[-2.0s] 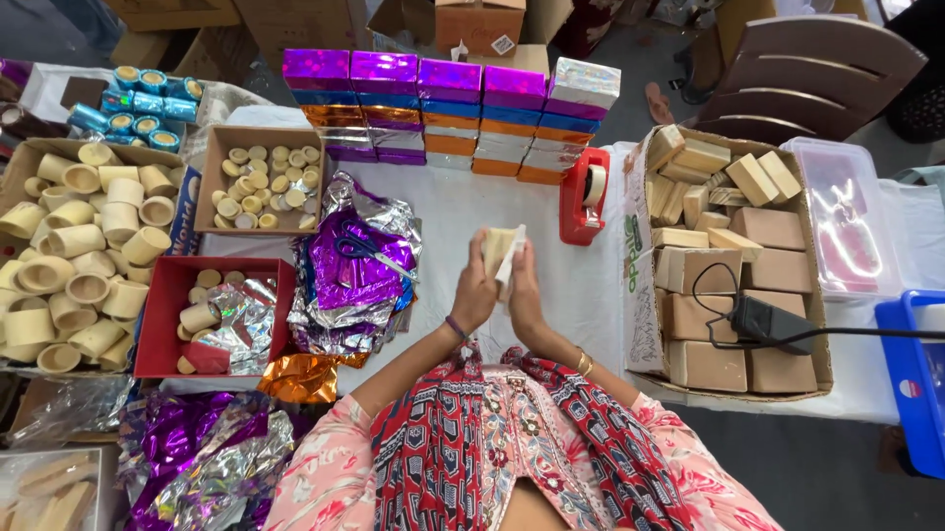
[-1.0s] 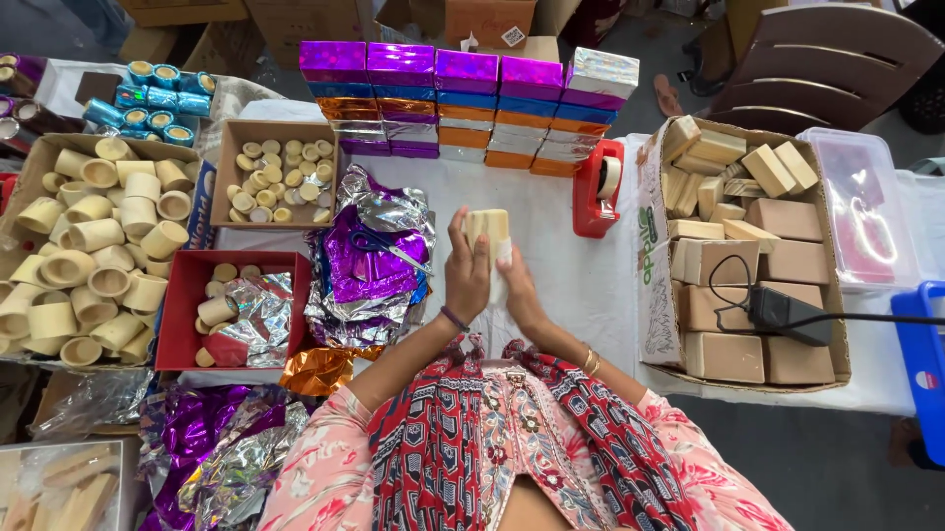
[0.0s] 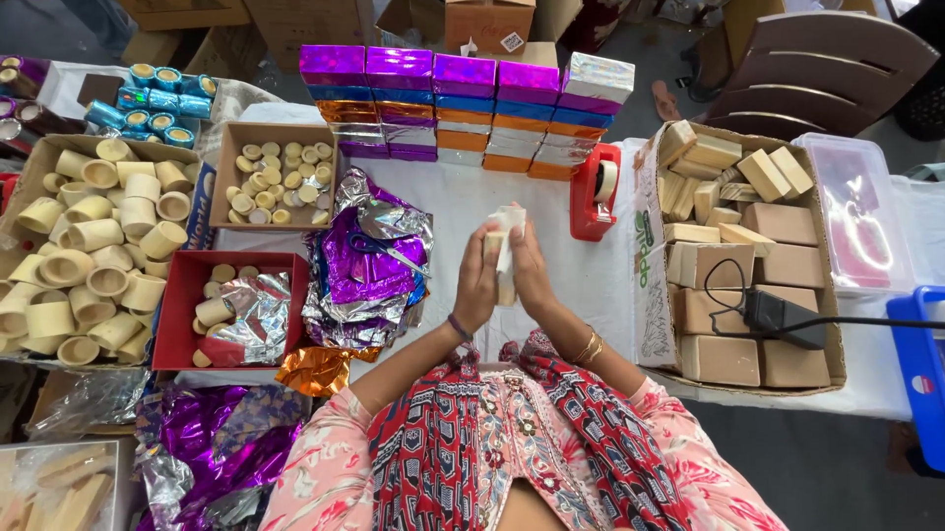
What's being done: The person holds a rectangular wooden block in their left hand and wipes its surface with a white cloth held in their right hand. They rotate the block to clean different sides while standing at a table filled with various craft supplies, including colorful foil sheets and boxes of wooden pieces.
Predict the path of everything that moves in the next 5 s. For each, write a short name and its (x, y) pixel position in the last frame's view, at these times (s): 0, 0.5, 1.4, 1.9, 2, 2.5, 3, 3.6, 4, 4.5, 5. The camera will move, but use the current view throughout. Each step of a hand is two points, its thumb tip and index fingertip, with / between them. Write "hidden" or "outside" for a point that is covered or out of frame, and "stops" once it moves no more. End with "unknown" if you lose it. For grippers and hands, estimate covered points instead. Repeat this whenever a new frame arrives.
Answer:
rectangular wooden block: (501, 265) (485, 242) (480, 254) (481, 250) (499, 276) (495, 263) (485, 263) (496, 280) (489, 270) (487, 261) (504, 258)
white cloth: (508, 232) (498, 257) (491, 292) (495, 281) (506, 265) (498, 287) (496, 280) (502, 272) (501, 287) (516, 251) (520, 227)
left hand: (494, 246)/(496, 224) (473, 230)/(476, 213) (466, 236)/(472, 227) (470, 235)/(470, 226) (493, 256)/(493, 245) (484, 248)/(485, 234) (473, 248)/(477, 239) (485, 258)/(488, 250) (480, 260)/(481, 252) (483, 257)/(462, 256) (497, 255)/(488, 229)
right hand: (518, 230)/(508, 211) (504, 248)/(503, 223) (501, 266)/(496, 245) (501, 258)/(494, 240) (512, 248)/(501, 233) (508, 259)/(512, 237) (501, 266)/(509, 248) (502, 264)/(488, 263) (502, 275)/(488, 272) (520, 244)/(506, 252) (518, 231)/(523, 220)

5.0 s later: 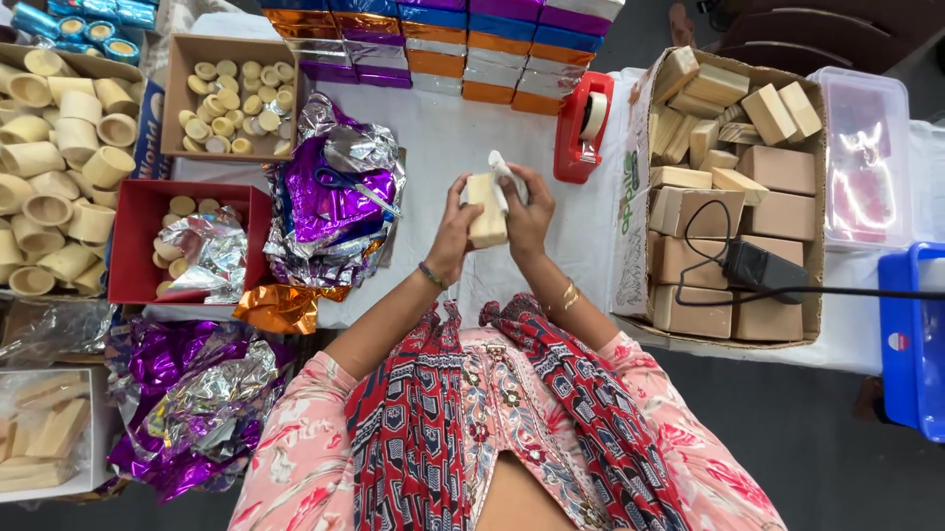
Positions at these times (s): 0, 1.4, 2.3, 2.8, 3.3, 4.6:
white cloth: (503, 177) (493, 181) (508, 212) (490, 220) (494, 230) (488, 242)
left hand: (478, 206)/(469, 176) (463, 176)/(476, 157) (468, 182)/(481, 164) (458, 176)/(468, 157) (460, 184)/(471, 163) (459, 183)/(470, 175)
right hand: (501, 181)/(507, 169) (504, 179)/(498, 164) (507, 206)/(493, 211) (494, 212)/(494, 202) (488, 229)/(479, 212) (494, 237)/(490, 218)

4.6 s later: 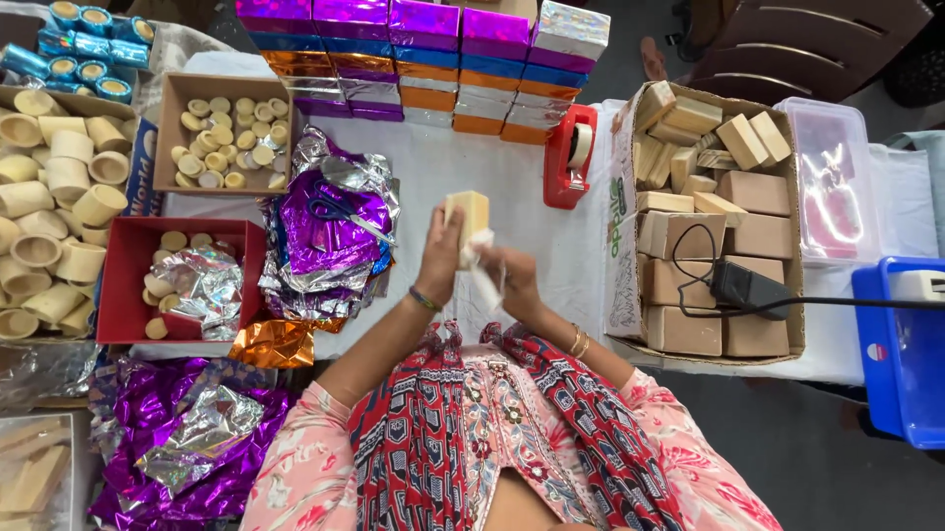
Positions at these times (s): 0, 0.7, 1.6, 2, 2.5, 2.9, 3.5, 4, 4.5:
rectangular wooden block: (467, 226) (472, 229) (449, 228) (470, 245) (457, 236) (453, 233) (463, 245) (453, 223) (464, 224)
white cloth: (483, 265) (479, 251) (486, 244) (477, 208) (462, 238) (459, 250) (465, 203) (448, 254) (459, 249)
left hand: (455, 209)/(465, 202) (458, 212)/(479, 218) (452, 216)/(451, 197) (452, 215)/(471, 195) (432, 211)/(457, 196) (425, 210)/(449, 193) (443, 217)/(460, 201) (426, 202)/(448, 183) (436, 210)/(459, 191)
right hand: (489, 261)/(485, 243) (494, 240)/(489, 234) (485, 250)/(478, 237) (476, 234)/(474, 226) (481, 233)/(472, 221) (476, 246)/(468, 237) (484, 218)/(471, 205) (467, 259)/(452, 255) (470, 260)/(457, 255)

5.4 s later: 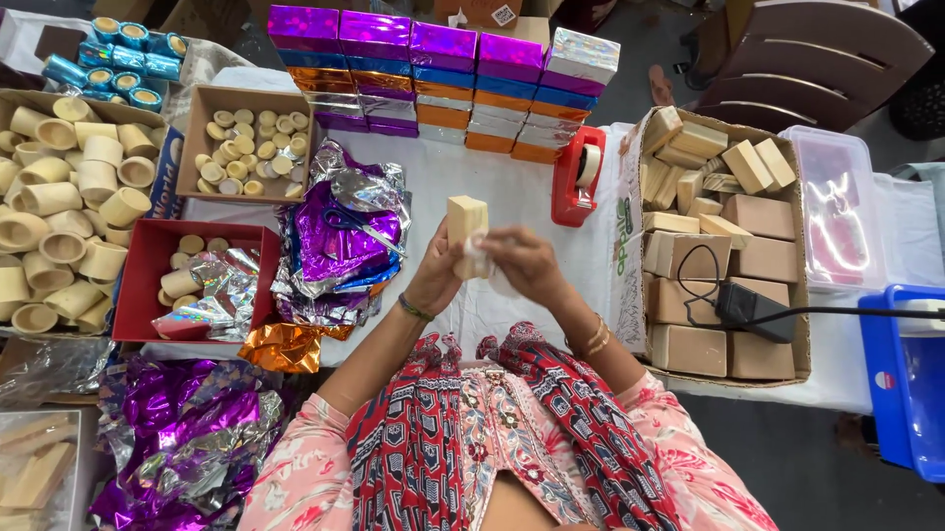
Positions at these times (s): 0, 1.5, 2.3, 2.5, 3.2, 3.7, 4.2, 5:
rectangular wooden block: (468, 235) (470, 250) (475, 232) (467, 236) (473, 238) (478, 244) (480, 259) (478, 237)
white cloth: (478, 254) (486, 228) (492, 225) (479, 245) (460, 264) (465, 262) (484, 224) (484, 242)
left hand: (456, 241)/(468, 208) (456, 235)/(461, 204) (460, 228)/(453, 193) (440, 223)/(475, 217) (441, 228)/(476, 229) (449, 236)/(475, 237) (457, 236)/(489, 245) (497, 266)/(470, 204)
right hand: (488, 263)/(474, 250) (489, 247)/(480, 238) (500, 238)/(491, 223) (487, 256)/(475, 245) (477, 263)/(469, 255) (469, 276)/(459, 265) (486, 248)/(477, 238) (501, 246)/(490, 231)

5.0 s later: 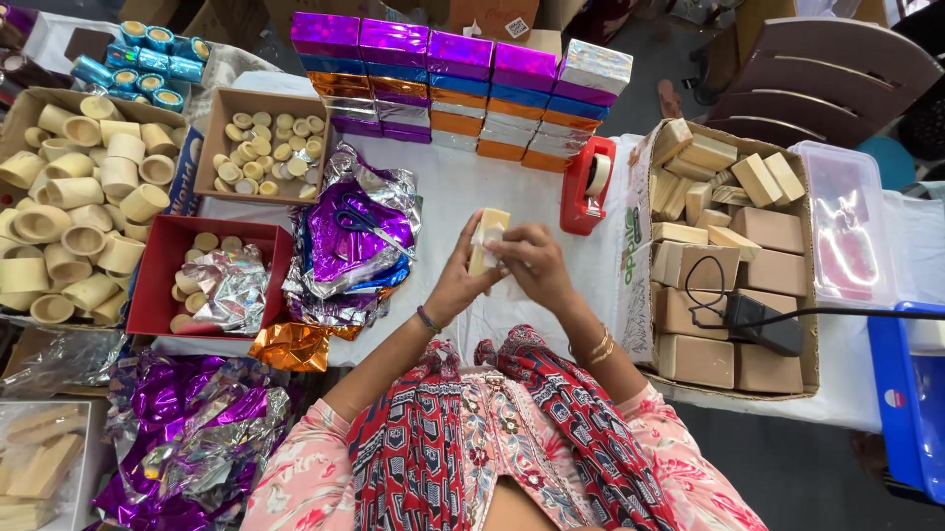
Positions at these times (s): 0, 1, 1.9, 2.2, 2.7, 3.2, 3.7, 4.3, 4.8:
rectangular wooden block: (487, 242) (486, 248) (509, 245) (503, 259) (516, 242) (481, 249) (484, 261) (481, 260) (475, 242)
white cloth: (493, 248) (506, 232) (534, 235) (526, 250) (509, 278) (525, 256) (480, 274) (478, 260) (491, 283)
left hand: (506, 271)/(480, 210) (465, 240)/(481, 219) outside outside (521, 291)/(493, 212) (495, 290)/(461, 209) (497, 304)/(478, 216) (496, 306)/(466, 207) (492, 284)/(461, 195)
right hand: (510, 252)/(499, 236) (502, 246)/(494, 236) (524, 238)/(532, 215) (517, 252)/(524, 229) (532, 237)/(501, 238) (546, 235)/(522, 223) (489, 279)/(483, 267) (502, 254)/(495, 244) (494, 261)/(490, 257)

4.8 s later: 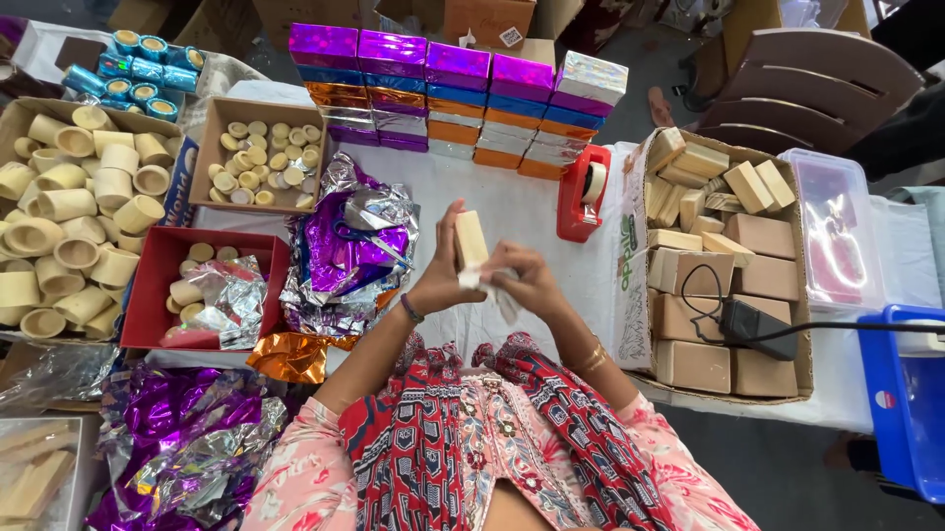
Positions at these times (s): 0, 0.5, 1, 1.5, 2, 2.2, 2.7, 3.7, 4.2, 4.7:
rectangular wooden block: (471, 246) (472, 243) (462, 245) (467, 253) (469, 259) (458, 241) (472, 260) (457, 247) (467, 251) (481, 270)
white cloth: (487, 288) (478, 286) (465, 264) (476, 234) (480, 227) (460, 269) (484, 231) (473, 254) (472, 267) (479, 236)
left hand: (488, 289)/(458, 200) (490, 291)/(449, 193) (439, 212)/(465, 200) (461, 223)/(468, 214) (456, 231)/(480, 235) (431, 220)/(448, 219) (453, 234)/(460, 217) (450, 229)/(448, 207) (453, 231)/(457, 215) (461, 243)/(467, 226)
right hand: (490, 266)/(486, 262) (483, 283)/(479, 272) (478, 260)/(474, 250) (480, 245)/(483, 240) (486, 236)/(489, 228) (467, 274)/(469, 266) (488, 243)/(487, 231) (484, 253)/(482, 242) (478, 272)/(472, 258) (487, 244)/(482, 234)

